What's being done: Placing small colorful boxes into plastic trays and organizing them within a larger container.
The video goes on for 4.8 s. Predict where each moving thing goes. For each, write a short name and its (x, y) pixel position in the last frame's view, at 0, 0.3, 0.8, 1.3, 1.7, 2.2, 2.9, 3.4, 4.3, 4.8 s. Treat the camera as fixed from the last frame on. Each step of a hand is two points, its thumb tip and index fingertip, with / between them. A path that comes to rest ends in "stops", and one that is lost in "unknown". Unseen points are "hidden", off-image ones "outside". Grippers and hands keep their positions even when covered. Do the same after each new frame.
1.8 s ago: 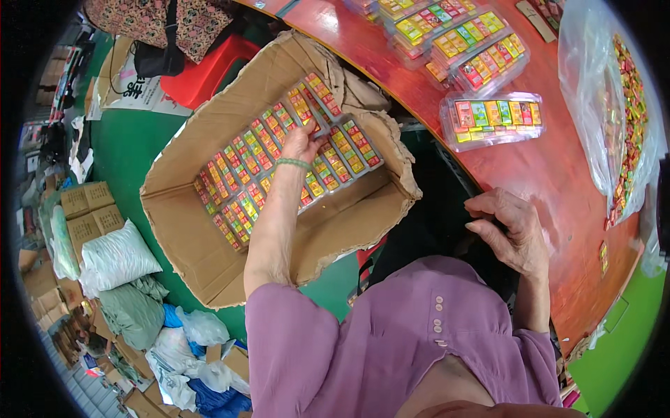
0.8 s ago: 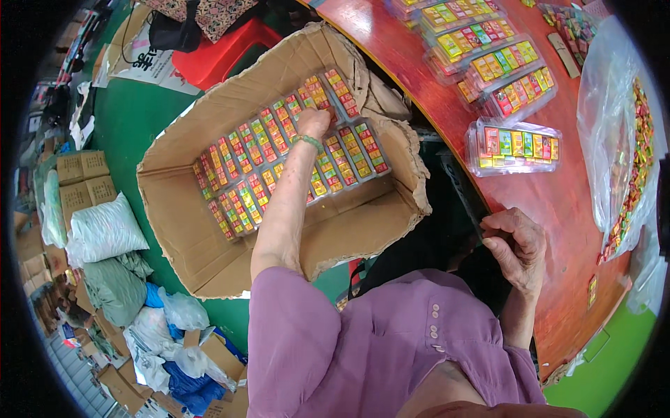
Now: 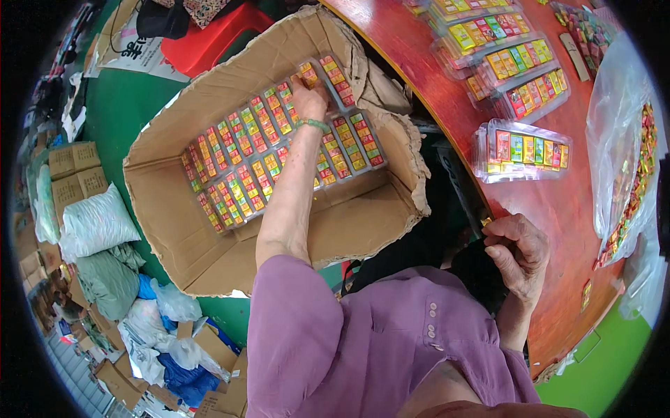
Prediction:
stack of clear trays of colorful boxes: (526, 150) (526, 150) (526, 150) (526, 150) (526, 150) (526, 150) (526, 150) (526, 150) (507, 147) (472, 203)
left hand: (319, 81)/(302, 78) (322, 81)/(307, 77) (323, 82)/(302, 76) (321, 88)/(304, 80) (323, 85)/(308, 76) (331, 85)/(309, 75) (331, 82)/(306, 76) (313, 84)/(302, 86) (492, 136)/(451, 128) (452, 161)/(435, 138)
right hand: (485, 251)/(490, 230) (486, 250)/(491, 229) (486, 251)/(491, 228) (514, 243)/(516, 230) (519, 226)/(515, 217) (522, 226)/(519, 215) (526, 221)/(524, 210) (532, 222)/(527, 218) (537, 152)/(536, 142) (487, 238)/(482, 193)

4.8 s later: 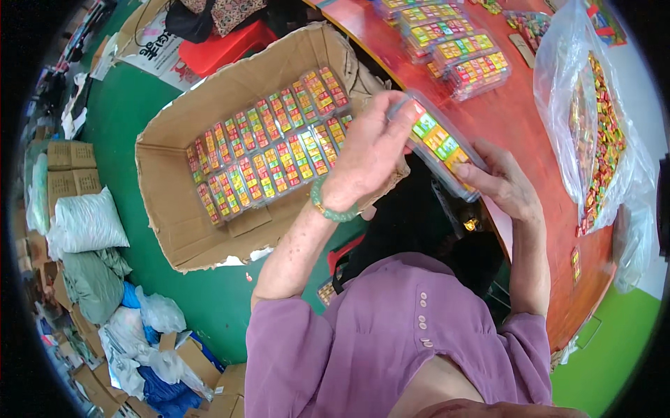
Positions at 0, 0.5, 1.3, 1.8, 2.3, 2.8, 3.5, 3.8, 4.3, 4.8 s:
stack of clear trays of colorful boxes: (438, 144) (300, 108) (296, 107) (303, 104) (299, 103) (305, 100) stops
stack of clear trays of colorful boxes: (479, 72) (479, 72) (479, 72) (479, 72) (479, 72) (479, 72) (479, 72) (478, 73) (476, 103) (472, 114)
left hand: (414, 104)/(404, 103) (296, 107)/(303, 104) (296, 106)/(294, 106) (303, 102)/(299, 105) (301, 100)/(284, 101) (303, 100)/(284, 94) (292, 89)/(286, 94) (327, 86)/(315, 81) (456, 128)/(420, 82) (460, 114)/(431, 95)
right hand: (454, 166)/(447, 147) (328, 130)/(341, 103) (421, 124)/(418, 120) (420, 123)/(419, 120) (421, 123)/(419, 119) (420, 119)/(417, 116) (502, 58)/(509, 66) (481, 66)/(492, 80) (488, 98)/(495, 105) (489, 107)/(489, 109)

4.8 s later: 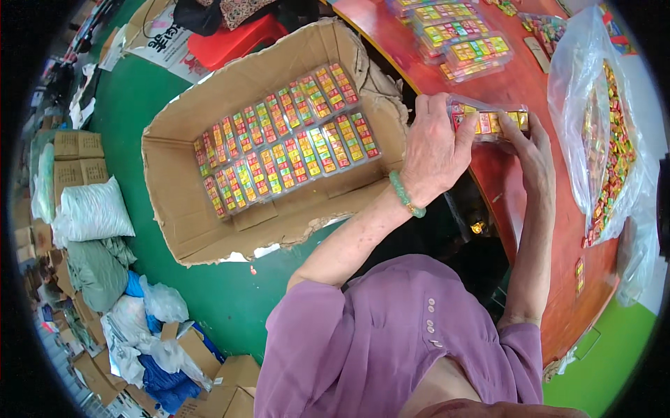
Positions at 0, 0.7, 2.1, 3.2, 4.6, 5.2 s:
stack of clear trays of colorful boxes: (487, 122) (428, 107) (278, 113) (296, 105) (300, 98) (299, 96)
left hand: (473, 120)/(445, 98) (397, 91)/(364, 69) (279, 96)/(278, 97) (301, 87)/(278, 89) (321, 92)/(294, 77) (321, 90)/(293, 76)
right hand: (503, 114)/(503, 115) (485, 97)/(471, 91) (449, 156)/(450, 141) (460, 145)/(462, 129) (334, 140)/(331, 136) (331, 132)/(331, 126)

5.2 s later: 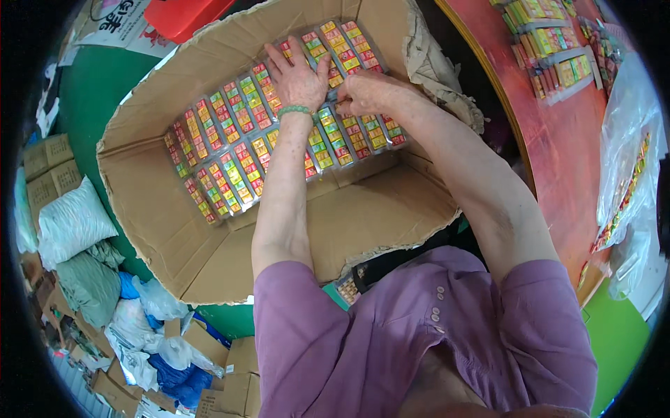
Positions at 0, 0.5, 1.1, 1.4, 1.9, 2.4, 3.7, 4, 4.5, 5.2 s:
stack of clear trays of colorful boxes: (566, 74) (566, 74) (566, 74) (557, 73) (569, 160) (553, 198) (277, 78) (282, 75) (274, 79) (273, 72)
left hand: (329, 57)/(289, 37) (334, 60)/(295, 39) (453, 68)/(432, 55) (502, 62)/(450, 56) (521, 116)/(503, 116) (507, 180)/(480, 141) (284, 84)/(278, 87) (290, 84)/(277, 91) (288, 86)/(259, 81) (291, 73)/(259, 68)
right hand: (344, 112)/(341, 102) (350, 129)/(359, 122) (575, 46)/(570, 56) (547, 55)/(543, 60) (544, 114)/(533, 86) (536, 139)/(523, 97) (497, 175)/(502, 151) unknown

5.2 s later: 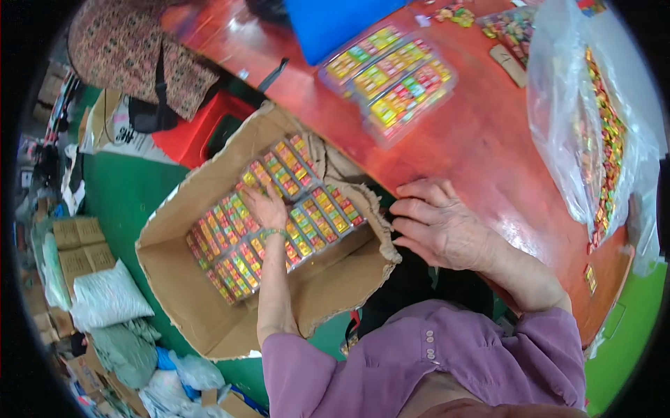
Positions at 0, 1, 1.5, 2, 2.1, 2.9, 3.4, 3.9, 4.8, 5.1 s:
stack of clear trays of colorful boxes: (410, 96) (401, 114) (400, 200) (350, 242) (337, 240) (243, 202) stops
left hand: (268, 184)/(245, 183) (331, 173)/(324, 157) (366, 220)/(366, 197) (343, 260)/(346, 235) (332, 260)/(335, 237) (245, 204)/(249, 202) (252, 198)/(249, 198) (256, 201)/(252, 208) (240, 190)/(228, 188) (284, 164)/(279, 154)
right hand: (406, 244)/(402, 227) (416, 98)/(436, 97) (414, 179)/(427, 152) (346, 226)/(348, 195) (334, 231)/(332, 191) (363, 163)/(353, 138) (364, 162)/(354, 135) (361, 164)/(351, 137) (445, 49)/(450, 56) (397, 51)/(413, 51)

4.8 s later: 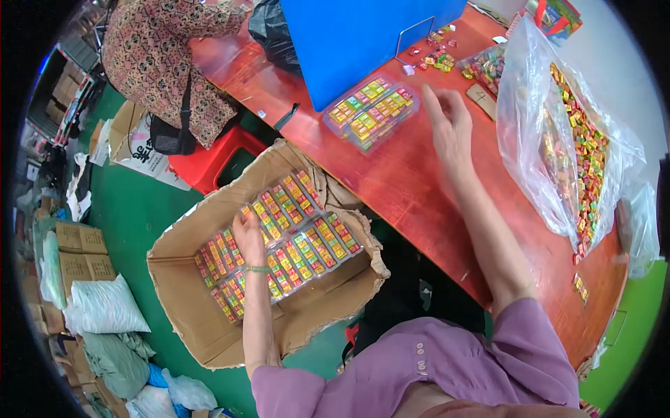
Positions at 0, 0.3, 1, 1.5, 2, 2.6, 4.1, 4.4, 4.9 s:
stack of clear trays of colorful boxes: (381, 116) (379, 114) (379, 181) (337, 224) (246, 241) (244, 234) (246, 235) (243, 235) (241, 237)
left hand: (248, 216)/(237, 214) (290, 190)/(286, 183) (350, 189)/(354, 182) (312, 246)/(320, 226) (249, 261)/(253, 252) (244, 243)/(247, 242) stops
right hand: (420, 93)/(427, 98) (384, 96)/(400, 94) (381, 171)/(400, 154) (329, 210)/(340, 177) (295, 215)/(293, 172) (324, 193)/(317, 181) (320, 196)/(317, 185) (317, 197)/(314, 187) (316, 200)/(320, 192)

